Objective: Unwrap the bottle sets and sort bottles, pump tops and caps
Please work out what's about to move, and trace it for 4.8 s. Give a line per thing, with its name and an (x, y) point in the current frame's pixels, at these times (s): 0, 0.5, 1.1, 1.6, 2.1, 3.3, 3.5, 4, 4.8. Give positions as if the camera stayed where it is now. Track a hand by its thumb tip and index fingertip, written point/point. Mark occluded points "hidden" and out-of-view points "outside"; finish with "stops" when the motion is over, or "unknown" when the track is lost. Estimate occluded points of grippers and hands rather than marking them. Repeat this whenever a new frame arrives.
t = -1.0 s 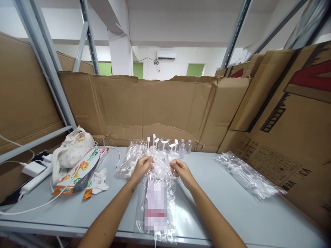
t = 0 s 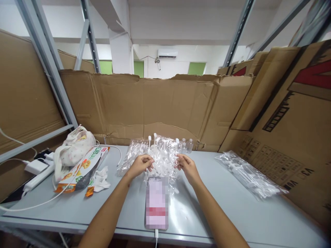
clear plastic bag: (164, 157) (138, 135) (120, 141) (132, 154) (136, 159) (132, 157) stops
clear graduated bottle: hidden hidden (129, 167) (157, 143) (172, 148) (170, 161) (167, 161) stops
white pump top: hidden hidden hidden (163, 149) (187, 147) (184, 158) stops
small white cap: hidden hidden hidden hidden hidden hidden (156, 164) (155, 162) (151, 159)
left hand: (154, 160)/(153, 162) (136, 146)/(137, 148) (118, 151)/(117, 151) (124, 153)/(124, 152) (131, 155)/(130, 149) (155, 162)/(157, 171) (158, 166)/(155, 165) (152, 158)/(153, 167) (152, 163)/(154, 156)
right hand: (179, 156)/(175, 157) (170, 159)/(166, 158) (133, 166)/(128, 166) (162, 149)/(157, 142) (182, 150)/(182, 143) (182, 157)/(178, 156) (183, 156)/(179, 155) stops

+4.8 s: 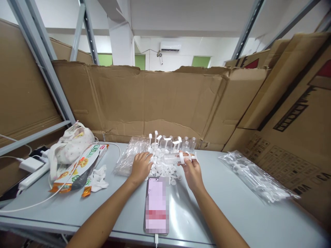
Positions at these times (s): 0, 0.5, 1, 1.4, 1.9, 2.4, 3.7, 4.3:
clear graduated bottle: (170, 159) (163, 169) (166, 165) (159, 162) (157, 164) (157, 167) (191, 151) (190, 151)
white pump top: (187, 158) (175, 163) (180, 161) (206, 155) (179, 149) (177, 146) stops
left hand: (153, 162)/(154, 155) (165, 178)/(162, 166) (163, 176)/(159, 163) (158, 168)/(153, 159) (156, 168)/(152, 158) (157, 170)/(157, 157) (159, 174)/(164, 165) (159, 174)/(165, 168)
right hand: (186, 157)/(184, 154) (175, 162)/(171, 161) (183, 157)/(175, 158) (208, 147)/(204, 148) (179, 147)/(178, 149) (178, 159)/(177, 155) (190, 156)/(194, 151) unknown

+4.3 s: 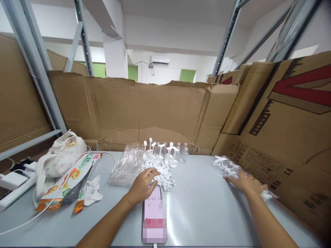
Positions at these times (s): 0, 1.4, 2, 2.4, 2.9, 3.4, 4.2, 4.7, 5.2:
clear plastic bag: hidden (147, 164) (155, 163) (158, 163) (160, 163) (162, 165) (162, 169) (164, 171) (166, 155)
clear graduated bottle with white plunger: hidden (150, 164) (164, 164) (166, 165) (170, 164) (169, 167) (166, 172) (161, 172) (132, 152)
left hand: (155, 181)/(161, 175) (137, 160)/(143, 155) (117, 154)/(122, 153) (145, 170)/(149, 164) (136, 160)/(136, 160) (142, 163)/(140, 161) (141, 171)/(144, 166) (145, 174)/(148, 167) (117, 163)/(116, 155)

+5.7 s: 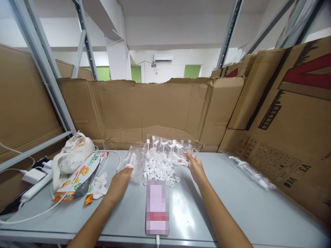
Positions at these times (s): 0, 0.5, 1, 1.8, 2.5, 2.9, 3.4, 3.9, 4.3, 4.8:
clear plastic bag: (175, 151) (175, 151) (170, 148) (179, 142) (173, 154) (167, 203) (165, 203) (166, 170) (165, 152) (181, 142)
left hand: (129, 176)/(134, 171) (145, 159)/(142, 150) (148, 156)/(146, 158) (149, 156)/(153, 154) (147, 157)/(153, 155) (149, 158)/(148, 162) (150, 159)/(149, 158) (156, 171)/(159, 169) (154, 164)/(155, 160) (156, 173)/(160, 168)
right hand: (188, 153)/(185, 153) (185, 154)/(181, 154) (189, 148)/(182, 140) (187, 146)/(188, 140) (184, 154)/(179, 149) (163, 169)/(163, 166) (168, 161)/(169, 163) (185, 152)/(185, 153) (172, 164)/(169, 162) (180, 158)/(175, 157)

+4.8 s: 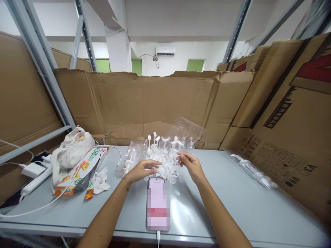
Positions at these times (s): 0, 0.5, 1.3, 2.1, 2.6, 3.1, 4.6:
clear plastic bag: (184, 138) (174, 139) (161, 146) (120, 135) (113, 139) (132, 156) (133, 156)
clear graduated bottle with white plunger: (129, 161) (129, 161) (129, 161) (129, 161) (129, 164) (161, 142) (158, 166)
small white cap: hidden hidden hidden hidden hidden (158, 128) (146, 152)
left hand: (157, 170)/(161, 164) (156, 159)/(148, 149) (160, 162)/(157, 160) (114, 153)/(111, 144) (105, 161)/(102, 153) (121, 162)/(119, 153) (151, 150)/(154, 156)
right hand: (182, 155)/(177, 154) (165, 164)/(163, 159) (165, 162)/(165, 164) (139, 162)/(139, 154) (125, 162)/(133, 150) (159, 151)/(163, 134) (163, 178)/(158, 168)

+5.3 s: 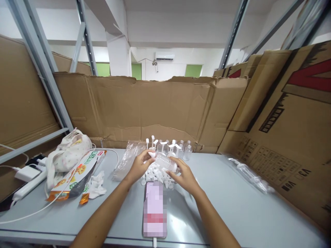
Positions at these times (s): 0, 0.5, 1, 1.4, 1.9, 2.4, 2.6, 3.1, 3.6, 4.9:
clear graduated bottle with white plunger: (165, 163) (165, 165) (170, 159) (172, 158) (172, 158) (173, 157) (174, 157) (178, 157) (182, 163) (169, 170)
small white cap: (152, 155) (154, 161) (156, 156) (159, 155) (159, 153) (156, 152) hidden hidden hidden hidden
left hand: (155, 159)/(155, 152) (156, 160)/(151, 169) (161, 160)/(160, 157) (161, 152)/(158, 163) (163, 157)/(163, 154) (157, 151)/(156, 158) (156, 160)/(156, 157) (168, 178)/(168, 160) (166, 173)/(167, 163) (160, 180)/(162, 183)
right hand: (169, 171)/(168, 158) (174, 170)/(168, 160) (181, 164)/(175, 154) (183, 162)/(178, 155) (182, 164)/(179, 153) (184, 163)/(179, 153) (183, 163)/(179, 153) (176, 165)/(180, 154) (180, 166)/(178, 156) (167, 176)/(168, 167)

